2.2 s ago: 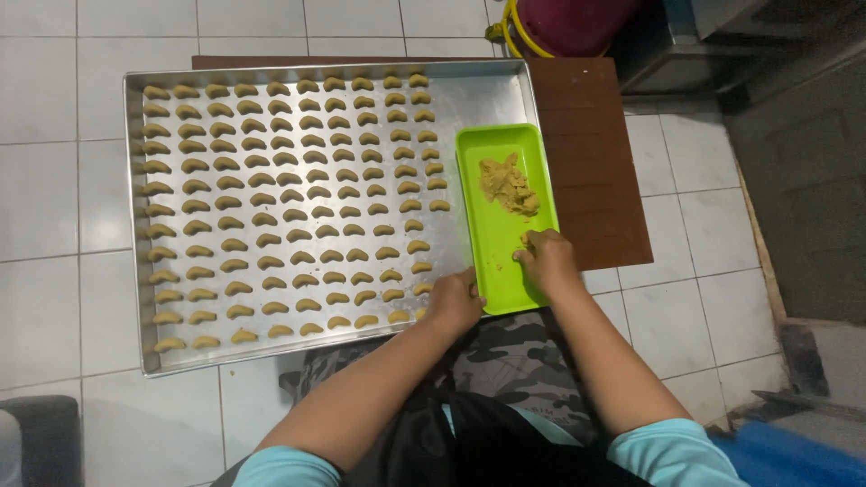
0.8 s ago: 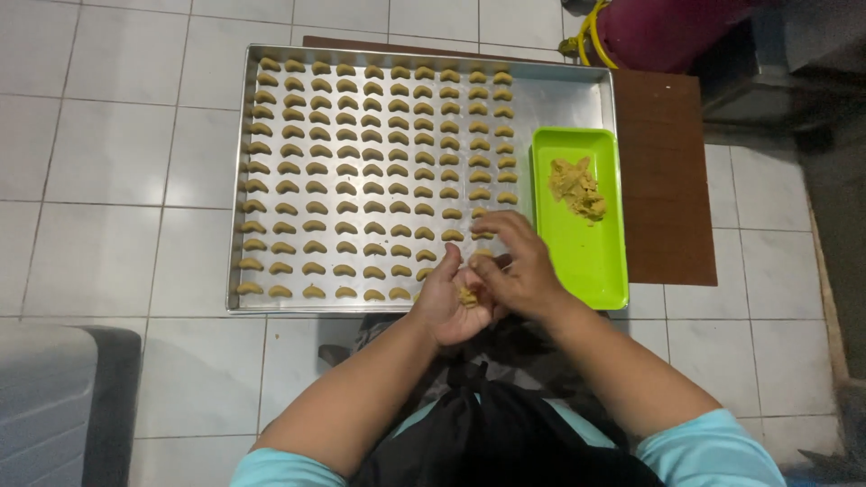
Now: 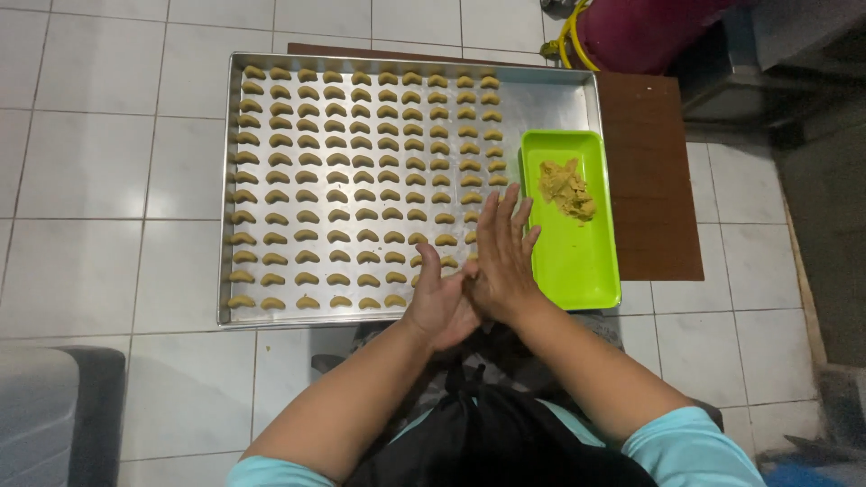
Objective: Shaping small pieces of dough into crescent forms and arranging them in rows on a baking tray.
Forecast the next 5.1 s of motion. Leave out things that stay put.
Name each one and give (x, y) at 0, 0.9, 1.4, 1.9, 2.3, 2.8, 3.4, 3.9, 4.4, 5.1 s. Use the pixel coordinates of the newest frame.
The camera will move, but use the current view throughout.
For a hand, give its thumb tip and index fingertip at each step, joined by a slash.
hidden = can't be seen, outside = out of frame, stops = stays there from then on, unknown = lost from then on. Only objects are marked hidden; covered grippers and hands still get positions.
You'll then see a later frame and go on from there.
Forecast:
small dough piece: hidden hidden hidden (483, 298) hidden hidden hidden hidden hidden (467, 282)
left hand: (401, 240)/(481, 262) (411, 238)/(512, 250) (417, 240)/(514, 253) (405, 240)/(507, 266) (411, 244)/(510, 255) (412, 244)/(502, 266) (414, 244)/(497, 239) (415, 246)/(488, 228) (416, 244)/(491, 243) (407, 247)/(474, 249)
right hand: (459, 266)/(492, 196) (463, 264)/(499, 198) (452, 276)/(494, 198) (510, 284)/(503, 203) (454, 302)/(469, 236) (474, 259)/(506, 206) (453, 276)/(488, 223) (433, 322)/(466, 245) (434, 307)/(466, 237) (465, 297)/(468, 277)

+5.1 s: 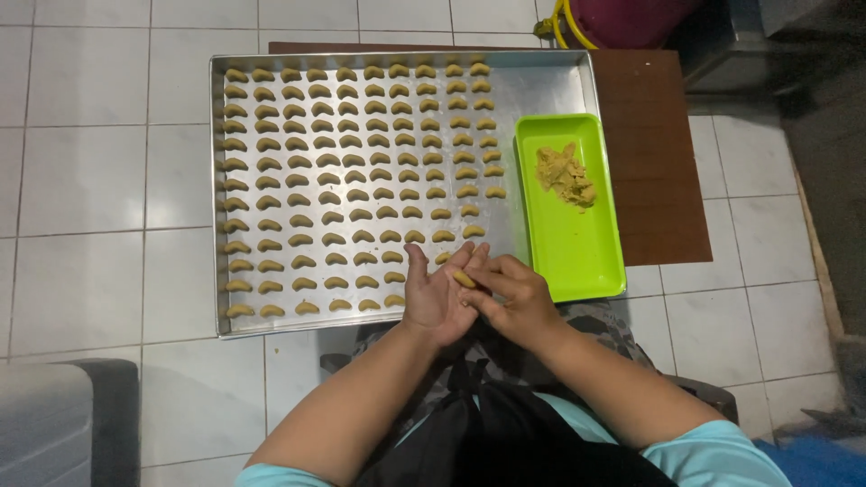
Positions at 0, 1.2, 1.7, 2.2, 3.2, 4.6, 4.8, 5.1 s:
small dough piece: (464, 279) (497, 212) stops
small dough piece: hidden hidden hidden hidden (575, 198) (525, 250) (489, 271) (453, 290)
left hand: (401, 246)/(471, 243) (452, 242)/(451, 238) (457, 243)/(454, 241) (473, 248)/(471, 233) (517, 239)/(512, 218) (492, 205)/(525, 228) (483, 215)/(520, 226) (445, 241)/(487, 237)
right hand: (463, 295)/(465, 274) (499, 213)/(503, 208) (505, 220)/(508, 212) (507, 219)/(511, 213) (575, 207)/(575, 200) (529, 252)/(527, 238) (497, 279)/(493, 272) (498, 287)/(487, 281)

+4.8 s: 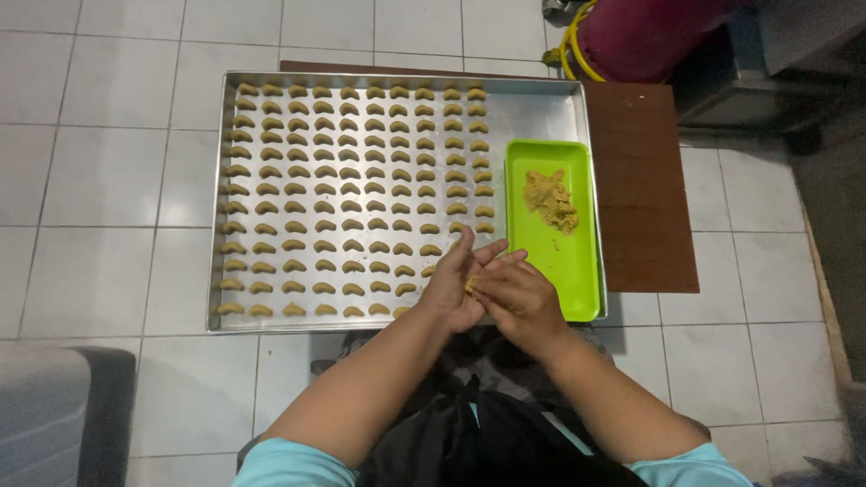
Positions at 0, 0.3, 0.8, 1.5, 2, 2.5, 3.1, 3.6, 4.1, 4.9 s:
small dough piece: (471, 285) (436, 301) (445, 302) hidden hidden hidden hidden hidden hidden hidden
left hand: (468, 231)/(507, 245) (431, 254)/(473, 253) (402, 248)/(485, 259) (421, 257)/(486, 221) (429, 239)/(520, 242) (437, 241)/(548, 259) (444, 243)/(515, 289) (440, 248)/(532, 262) (436, 242)/(518, 248) (444, 246)/(531, 264)
right hand: (476, 293)/(472, 286) (477, 300)/(465, 294) (454, 296)/(447, 278) (429, 362)/(450, 254) (460, 327)/(491, 244) (480, 297)/(518, 239) (484, 294)/(529, 215) (462, 299)/(496, 221) (443, 353)/(457, 260) (465, 298)/(502, 217)

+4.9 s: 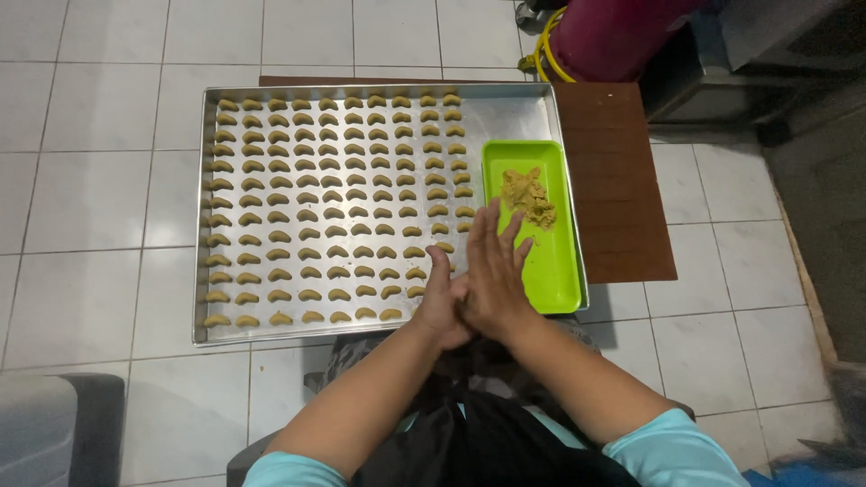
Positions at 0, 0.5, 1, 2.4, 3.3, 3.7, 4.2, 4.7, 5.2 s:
small dough piece: hidden hidden hidden (465, 279) (465, 276) (483, 257) (465, 246) stops
left hand: (424, 241)/(510, 255) (449, 321)/(476, 220) (429, 258)/(492, 237) (407, 241)/(479, 233) (441, 246)/(448, 229) (434, 238)/(435, 222) (453, 259)/(447, 244) (466, 270)/(456, 252) (467, 267)/(459, 250)
right hand: (446, 289)/(480, 210) (452, 304)/(486, 227) (448, 343)/(473, 246) (474, 285)/(478, 263) (469, 279)/(467, 271) (489, 265)/(492, 255) (472, 250)/(475, 246) (480, 256)/(483, 252) (515, 239)/(513, 230)

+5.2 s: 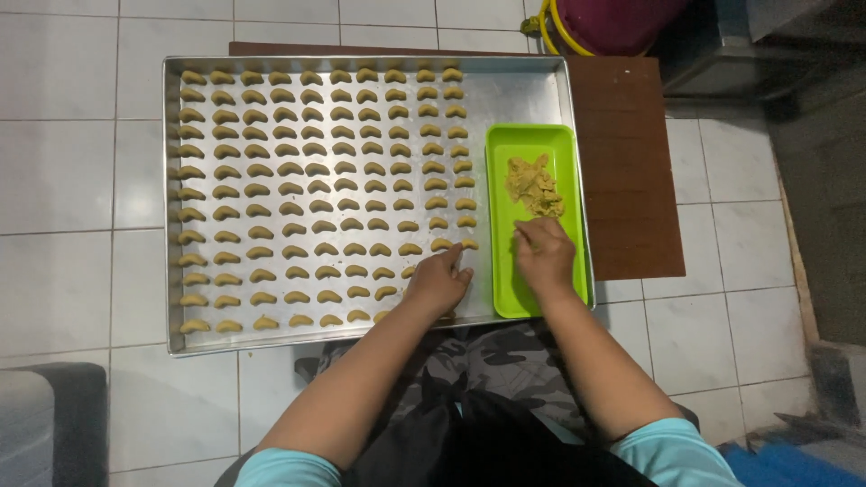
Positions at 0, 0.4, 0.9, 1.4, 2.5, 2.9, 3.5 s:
small dough piece: hidden hidden (546, 219) (530, 259) (524, 286) (532, 256) (542, 214)
left hand: (467, 269)/(456, 248) (498, 300)/(483, 261) (499, 300)/(491, 271) (502, 301)/(489, 271) (498, 299)/(488, 277) (494, 296)/(483, 274) (496, 295)/(490, 293)
right hand: (516, 234)/(514, 225) (541, 230)/(559, 201) (550, 237)/(546, 236) (530, 263)/(529, 250) (525, 274)/(518, 268) (498, 261)/(491, 253) (554, 239)/(553, 206)

